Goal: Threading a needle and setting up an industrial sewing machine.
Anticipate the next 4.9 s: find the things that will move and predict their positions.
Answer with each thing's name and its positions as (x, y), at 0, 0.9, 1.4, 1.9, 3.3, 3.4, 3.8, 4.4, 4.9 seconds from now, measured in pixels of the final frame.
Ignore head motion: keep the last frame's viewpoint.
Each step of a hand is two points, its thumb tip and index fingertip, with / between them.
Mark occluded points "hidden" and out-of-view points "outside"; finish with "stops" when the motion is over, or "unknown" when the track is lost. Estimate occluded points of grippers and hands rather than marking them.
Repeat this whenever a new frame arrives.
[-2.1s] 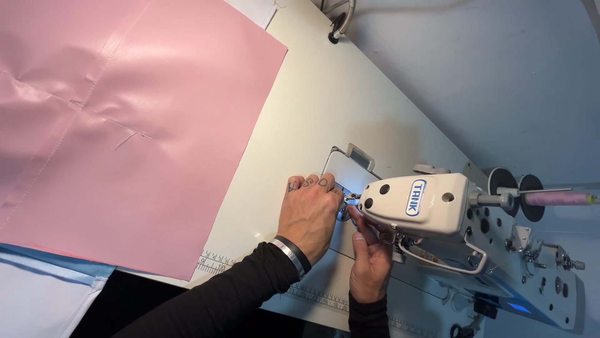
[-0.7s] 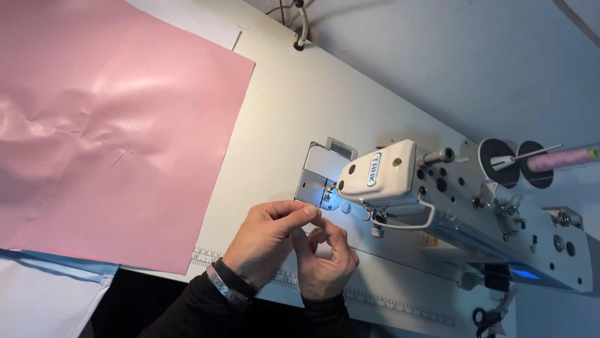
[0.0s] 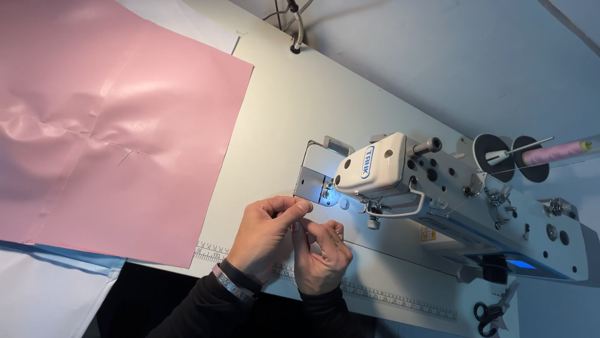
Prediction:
thin pink sewing thread: (307, 214) (325, 179) (317, 168) stops
left hand: (302, 205)/(308, 208) (319, 177)/(315, 179) (310, 175)/(307, 178) (307, 177)/(307, 178) (310, 175)/(306, 179) (310, 175)/(306, 179) (308, 178)/(306, 179) (310, 174)/(307, 178) (311, 174)/(307, 179)
right hand: (298, 224)/(301, 219) (347, 211)/(348, 193) (345, 208)/(359, 186) (346, 208)/(361, 187) (346, 207)/(354, 187) stops

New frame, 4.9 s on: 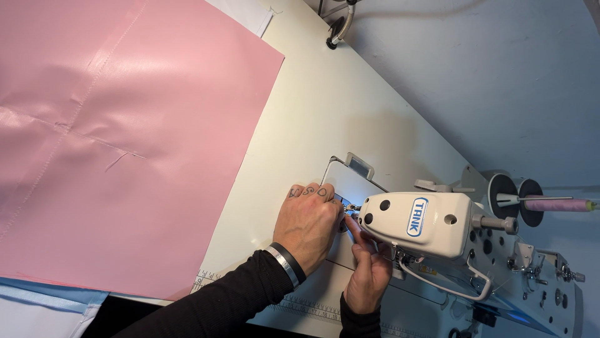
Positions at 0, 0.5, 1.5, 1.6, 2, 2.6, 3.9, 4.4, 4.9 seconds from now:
thin pink sewing thread: (344, 210) (344, 210) (343, 211) (344, 212) (342, 211) (342, 210) (342, 211) (342, 211) (344, 233)
left hand: (338, 218)/(330, 222) (336, 218)/(330, 222) (334, 219)/(330, 222) (333, 220)/(329, 222) (330, 220)/(328, 223) (332, 219)/(330, 223) (330, 219)/(328, 221) (332, 220)/(328, 218) (341, 237)/(336, 237)
right hand: (357, 247)/(367, 223) (357, 247)/(362, 224) (358, 247)/(367, 226) (358, 247)/(367, 226) (357, 247)/(365, 228) (357, 247)/(366, 229) (356, 246)/(360, 226) (356, 246)/(361, 229) (362, 256)/(365, 240)

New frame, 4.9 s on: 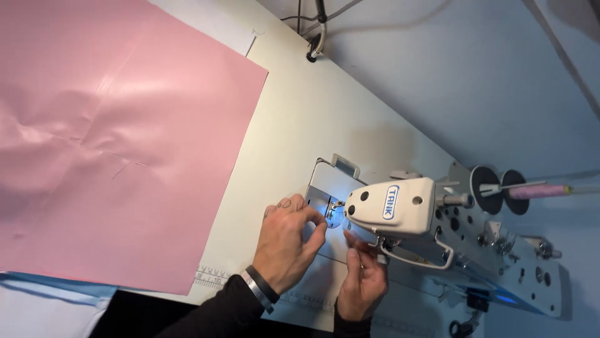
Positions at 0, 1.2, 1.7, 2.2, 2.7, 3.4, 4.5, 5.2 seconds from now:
thin pink sewing thread: (327, 223) (338, 259) (344, 233) (336, 211) (329, 198) stops
left hand: (325, 227)/(321, 227) (349, 259)/(344, 259) (337, 229)/(334, 229) (330, 211)/(326, 214) (317, 208)/(323, 196) (316, 206)/(322, 195) (313, 205)/(320, 201) (311, 201)/(320, 197)
right hand: (352, 251)/(354, 236) (319, 271)/(319, 266) (358, 259)/(355, 245) (344, 233)/(339, 218) (338, 234)/(337, 217) (339, 237)/(338, 222) (339, 234)/(337, 218) (344, 234)/(343, 219)

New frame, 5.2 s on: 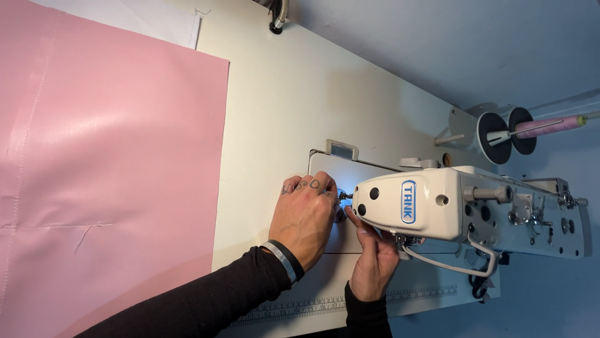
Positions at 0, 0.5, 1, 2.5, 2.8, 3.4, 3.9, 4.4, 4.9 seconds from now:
right hand: (363, 230)/(358, 213) (354, 231)/(347, 212) (354, 232)/(347, 219) stops

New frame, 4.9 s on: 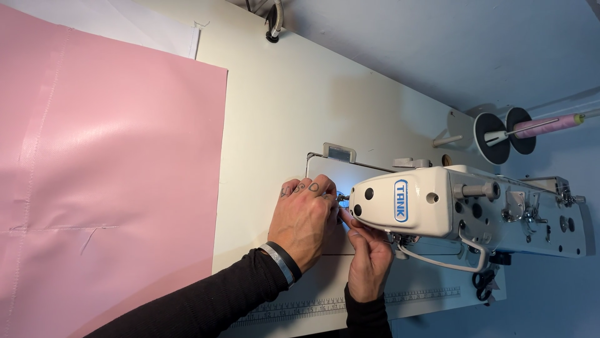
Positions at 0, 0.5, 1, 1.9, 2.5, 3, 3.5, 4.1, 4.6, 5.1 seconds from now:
left hand: (329, 211)/(331, 206) (325, 215)/(329, 208) (326, 214)/(329, 209) (326, 213)/(328, 209) (327, 213)/(328, 206) (327, 212)/(327, 210) (328, 212)/(328, 214) (329, 211)/(328, 212) (331, 210)/(330, 211) (333, 216)/(330, 218)

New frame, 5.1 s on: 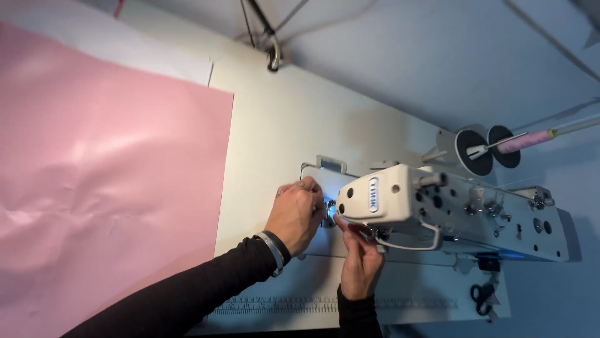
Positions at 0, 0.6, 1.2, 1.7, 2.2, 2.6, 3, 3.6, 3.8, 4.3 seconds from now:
thin pink sewing thread: (326, 208) (371, 307) (397, 308) (343, 269) (342, 208) (333, 198) (325, 189) stops
left hand: (321, 209)/(319, 211) (367, 313)/(365, 309) (397, 330)/(392, 321) (345, 263)/(338, 264) (336, 206)/(334, 208) (324, 197)/(324, 193) (316, 195)/(318, 188) stops
right hand: (347, 230)/(340, 215) (370, 311)/(381, 292) (401, 325)/(407, 318) (347, 292)/(345, 280) (357, 227)/(357, 219) (345, 223)/(350, 206) (344, 222)/(346, 213) stops

